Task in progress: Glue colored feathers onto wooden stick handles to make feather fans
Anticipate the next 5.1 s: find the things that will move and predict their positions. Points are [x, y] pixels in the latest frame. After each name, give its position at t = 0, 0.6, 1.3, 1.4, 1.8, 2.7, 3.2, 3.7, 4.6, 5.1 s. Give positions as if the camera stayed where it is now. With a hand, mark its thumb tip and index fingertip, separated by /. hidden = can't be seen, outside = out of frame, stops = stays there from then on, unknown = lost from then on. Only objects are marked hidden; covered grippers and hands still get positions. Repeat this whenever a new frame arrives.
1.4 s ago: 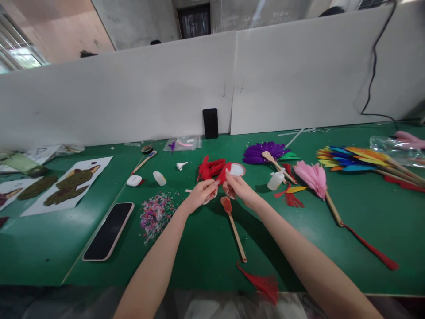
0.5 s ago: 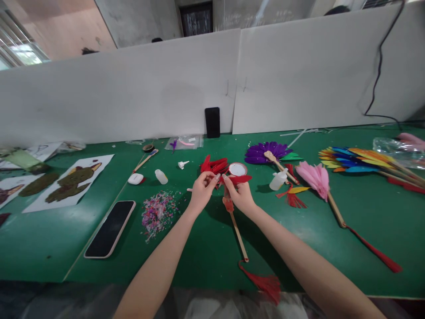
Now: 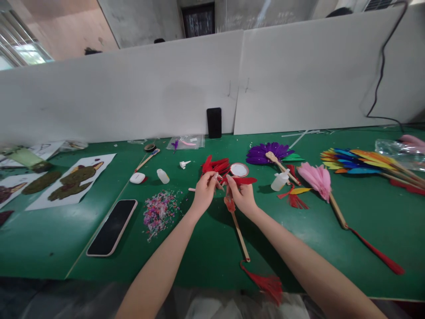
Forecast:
left hand: [218, 174]/[221, 177] [222, 176]/[220, 177] [224, 177]/[221, 180] [223, 177]/[221, 181] [219, 175]/[222, 179] [225, 181]/[222, 180] [219, 178]/[219, 181] stops

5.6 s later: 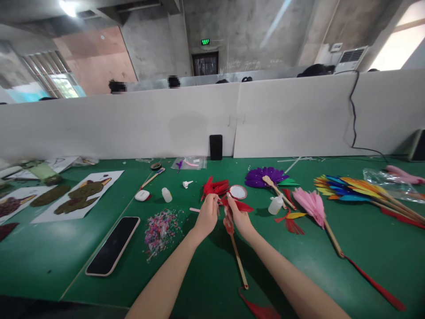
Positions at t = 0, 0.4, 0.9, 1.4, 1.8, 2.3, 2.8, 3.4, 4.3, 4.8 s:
red feather: [240, 206] [242, 208] [241, 209] [241, 209] [241, 209] [240, 207] [250, 223] [247, 246] [282, 294] [288, 298]
left hand: [216, 199]/[220, 201] [221, 198]/[221, 205] [221, 198]/[222, 203] [217, 195]/[221, 193] [222, 198]/[218, 196] [218, 196]/[220, 194] [224, 200]/[225, 208] [220, 211]/[223, 219] [232, 237]/[228, 258] [235, 266]/[232, 282]
right hand: [229, 195]/[229, 214] [229, 197]/[229, 212] [229, 200]/[229, 213] [229, 199]/[228, 211] [229, 199]/[227, 212] [229, 198]/[228, 213] [235, 209]/[235, 224] [235, 231]/[232, 244] unknown

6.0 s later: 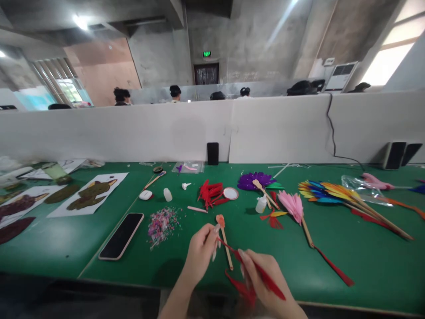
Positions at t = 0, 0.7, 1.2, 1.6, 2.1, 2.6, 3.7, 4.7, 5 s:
red feather: [262, 275] [270, 279] [262, 281] [254, 292] [257, 283] [254, 282] [252, 285] [236, 303] outside
left hand: [219, 227]/[216, 244] [234, 243]/[232, 263] [228, 250]/[229, 268] [221, 248]/[223, 267] [217, 264]/[221, 282] [233, 257]/[228, 271] [217, 254]/[212, 279] [228, 271]/[217, 298] [235, 297]/outside
right hand: [241, 255]/[246, 279] [253, 255]/[248, 295] [246, 259]/[243, 300] [234, 266]/[231, 297] [239, 258]/[239, 297] [236, 266]/[239, 300] [235, 262]/[238, 306] [230, 315]/[228, 288] outside/[224, 314]

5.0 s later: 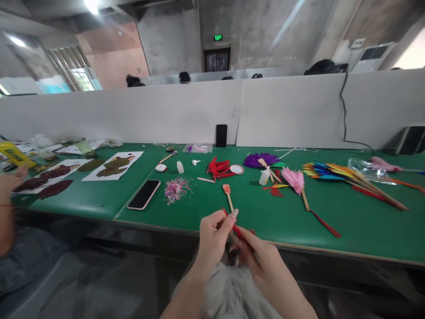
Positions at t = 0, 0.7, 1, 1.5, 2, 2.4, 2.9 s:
red feather: [238, 233] [246, 270] [252, 276] [266, 271] [265, 279] [263, 278] [263, 282]
left hand: [236, 213]/[223, 234] [237, 248]/[231, 282] [243, 255]/[239, 284] [254, 282]/[239, 313] [265, 258]/[244, 284] [247, 242]/[240, 270] [222, 237]/[224, 266]
right hand: [240, 244]/[227, 230] [248, 281]/[232, 282] [252, 284]/[238, 289] [269, 289]/[252, 284] [277, 297]/[256, 280] [277, 297]/[255, 278] [270, 301]/[255, 300]

